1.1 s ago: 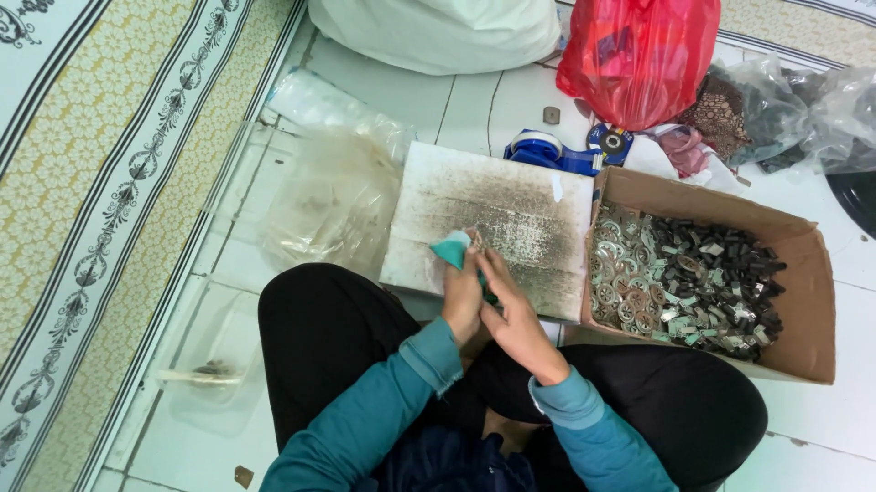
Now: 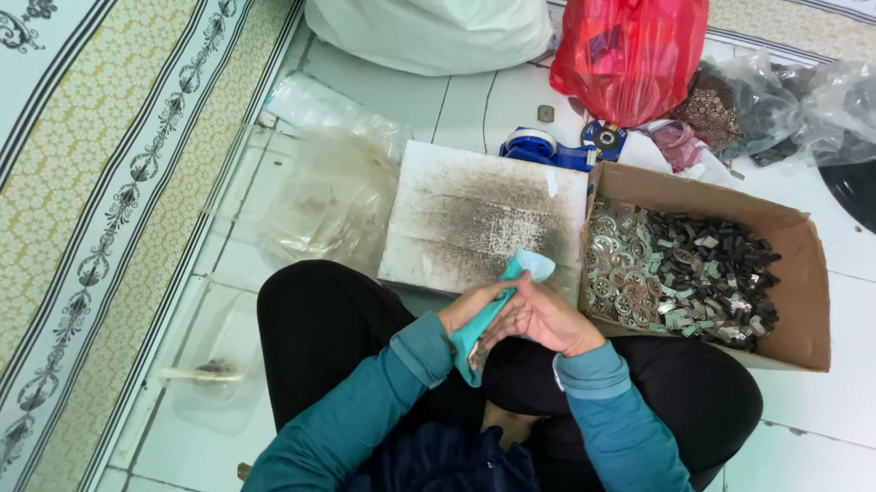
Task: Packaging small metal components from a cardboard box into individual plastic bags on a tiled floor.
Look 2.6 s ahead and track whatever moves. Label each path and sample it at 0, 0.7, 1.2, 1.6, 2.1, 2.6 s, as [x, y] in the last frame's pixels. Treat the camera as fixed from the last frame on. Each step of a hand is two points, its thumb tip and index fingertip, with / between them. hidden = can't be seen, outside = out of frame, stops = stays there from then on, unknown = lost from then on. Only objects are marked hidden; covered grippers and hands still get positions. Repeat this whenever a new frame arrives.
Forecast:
teal and white cloth: [498, 306] [507, 265] [528, 241] [538, 221] [517, 196] [482, 166]
left hand: [523, 265]/[524, 297] [481, 231]/[525, 236] [510, 245]/[539, 240] [558, 232]/[549, 198] [525, 205]/[535, 179] [456, 126]/[461, 117]
right hand: [524, 274]/[483, 326] [528, 256]/[529, 215] [550, 239]/[540, 214] [546, 236]/[523, 219] [578, 218]/[525, 196] [557, 230]/[522, 219]

